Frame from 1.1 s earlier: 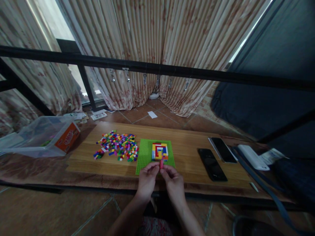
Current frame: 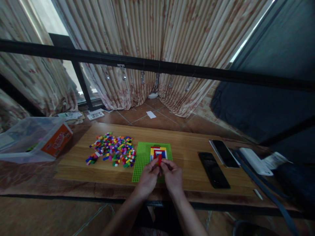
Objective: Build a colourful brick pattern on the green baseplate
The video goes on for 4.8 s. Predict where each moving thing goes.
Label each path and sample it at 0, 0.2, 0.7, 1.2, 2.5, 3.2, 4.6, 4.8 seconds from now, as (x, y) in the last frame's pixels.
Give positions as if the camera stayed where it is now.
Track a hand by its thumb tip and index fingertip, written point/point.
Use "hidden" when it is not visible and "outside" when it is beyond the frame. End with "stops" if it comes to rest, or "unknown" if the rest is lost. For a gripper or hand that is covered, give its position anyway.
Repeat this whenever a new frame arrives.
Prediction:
left hand: (161, 169)/(163, 159) (163, 169)/(165, 158) (164, 168)/(164, 159) (166, 169)/(163, 155) (132, 188)/(132, 173) (147, 176)/(150, 160) (106, 179)/(109, 168) (100, 174)/(103, 165)
right hand: (163, 162)/(160, 160) (164, 162)/(162, 160) (162, 161)/(159, 158) (165, 158)/(165, 153) (178, 165)/(177, 162) (176, 168)/(176, 164) (175, 174)/(176, 169) (175, 177)/(176, 171)

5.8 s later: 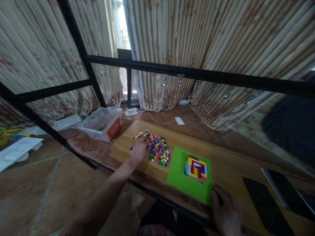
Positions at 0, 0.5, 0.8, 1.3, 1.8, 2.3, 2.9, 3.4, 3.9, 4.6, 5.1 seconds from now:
square lavender brick: hidden (175, 186) (187, 205) (188, 207) (195, 196) (210, 192) (205, 176) (204, 176) (204, 177) hidden hidden
small red brick: hidden (178, 182) (193, 189) (215, 199) (220, 195) (225, 192) (225, 192) (225, 192) (225, 192) (225, 192) (218, 186)
left hand: (150, 148)/(151, 146) (176, 188)/(175, 185) (189, 206)/(187, 203) (190, 208)/(187, 205) (196, 198)/(194, 192) (205, 195)/(201, 189) (202, 188)/(202, 175) (202, 189)/(203, 175) (197, 188)/(203, 173) (195, 186)/(205, 175) (193, 189)/(204, 174)
right hand: (214, 193)/(214, 190) (183, 188)/(178, 180) (189, 201)/(185, 197) (214, 200)/(209, 196) (220, 196)/(216, 188) (213, 197)/(206, 189) (206, 178)/(204, 174) (206, 178)/(203, 174) (208, 177)/(204, 175) (231, 192)/(226, 188) (222, 189)/(216, 186)

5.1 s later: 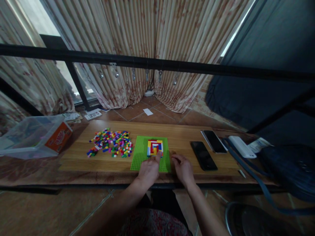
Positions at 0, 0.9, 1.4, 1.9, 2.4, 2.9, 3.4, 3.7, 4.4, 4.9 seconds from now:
small red brick: (169, 156) (161, 152) (164, 155) (165, 155) (165, 156) (164, 157) (164, 158) (162, 153) stops
small green brick: hidden hidden hidden hidden (125, 162) (134, 171) hidden hidden hidden hidden
tiny white brick: hidden hidden hidden hidden (128, 163) hidden hidden hidden (129, 174) (129, 174)
left hand: (153, 167)/(160, 152) (154, 167)/(160, 153) (144, 165)/(146, 154) (114, 158)/(112, 156) (126, 165)/(124, 162) (137, 174)/(136, 172) (134, 170)/(132, 169) stops
right hand: (174, 158)/(171, 157) (161, 153)/(164, 152) (164, 154)/(164, 155) (165, 155)/(165, 155) (142, 165)/(142, 164) (135, 175)/(135, 177) (164, 160)/(165, 160) (163, 155)/(163, 154) (162, 154)/(161, 154) (163, 151)/(163, 153)

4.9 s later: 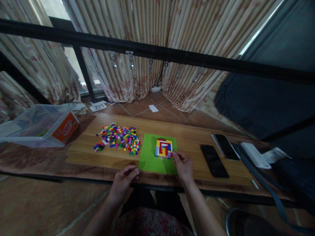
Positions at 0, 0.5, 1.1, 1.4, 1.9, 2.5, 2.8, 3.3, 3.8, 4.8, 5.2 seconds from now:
small green brick: hidden (140, 162) (144, 174) (129, 175) hidden hidden hidden hidden hidden hidden hidden
tiny white brick: (138, 174) (142, 165) (146, 175) (132, 176) (137, 152) hidden hidden hidden hidden hidden hidden
lavender brick: hidden hidden hidden hidden hidden hidden hidden (123, 134) (164, 145) stops
left hand: (141, 170)/(138, 169) (142, 165)/(141, 161) (147, 177)/(144, 174) (133, 177)/(132, 175) (123, 160)/(125, 159) (116, 150)/(120, 146) (119, 132)/(121, 130) (125, 136)/(125, 136) (162, 147)/(165, 143) (162, 149)/(165, 142) (162, 151)/(165, 148)
right hand: (174, 152)/(172, 154) (172, 153)/(172, 154) (148, 175)/(145, 176) (133, 173)/(132, 177) (137, 152)/(137, 154) (134, 153)/(131, 152) (132, 156)/(128, 156) (150, 167)/(145, 166) (183, 163)/(180, 162) (184, 165)/(180, 164) (173, 146)/(175, 143)

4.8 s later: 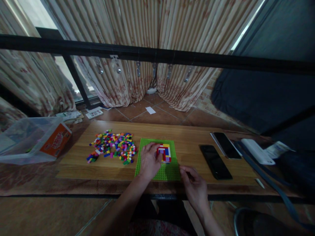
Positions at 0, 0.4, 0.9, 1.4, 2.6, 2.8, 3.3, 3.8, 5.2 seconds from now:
narrow white brick: hidden hidden hidden hidden (107, 151) (136, 155) (159, 153) (159, 152) hidden
left hand: (159, 154)/(161, 147) (160, 156)/(162, 153) (156, 157)/(160, 151) (120, 170)/(123, 162) (108, 154)/(106, 148) (137, 160)/(138, 152) (158, 156)/(162, 152) (160, 156)/(162, 150) (158, 151)/(154, 143)
right hand: (183, 171)/(180, 169) (171, 150)/(173, 147) (163, 149)/(167, 146) (168, 148)/(170, 145) (176, 156)/(175, 156) stops

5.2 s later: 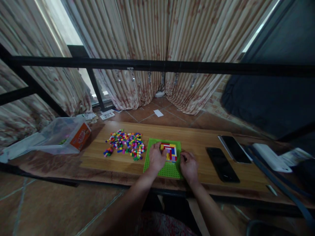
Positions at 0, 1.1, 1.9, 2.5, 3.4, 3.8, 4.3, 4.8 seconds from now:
light blue brick: hidden hidden hidden hidden (134, 159) (134, 163) (129, 165) (133, 166)
small red brick: hidden hidden hidden hidden (137, 160) (136, 164) (138, 151) hidden
left hand: (165, 149)/(162, 142) (106, 158)/(108, 152) (112, 139)/(111, 136) (113, 141)/(115, 140) (134, 163)/(134, 157) (136, 168)/(135, 162) (129, 167)/(130, 164) (132, 166)/(134, 163)
right hand: (182, 155)/(179, 155) (182, 158)/(182, 156) (181, 158)/(182, 157) (181, 156)/(181, 156) (137, 165)/(139, 156) (137, 165)/(134, 163) (138, 152)/(137, 151) (140, 157)/(136, 154)

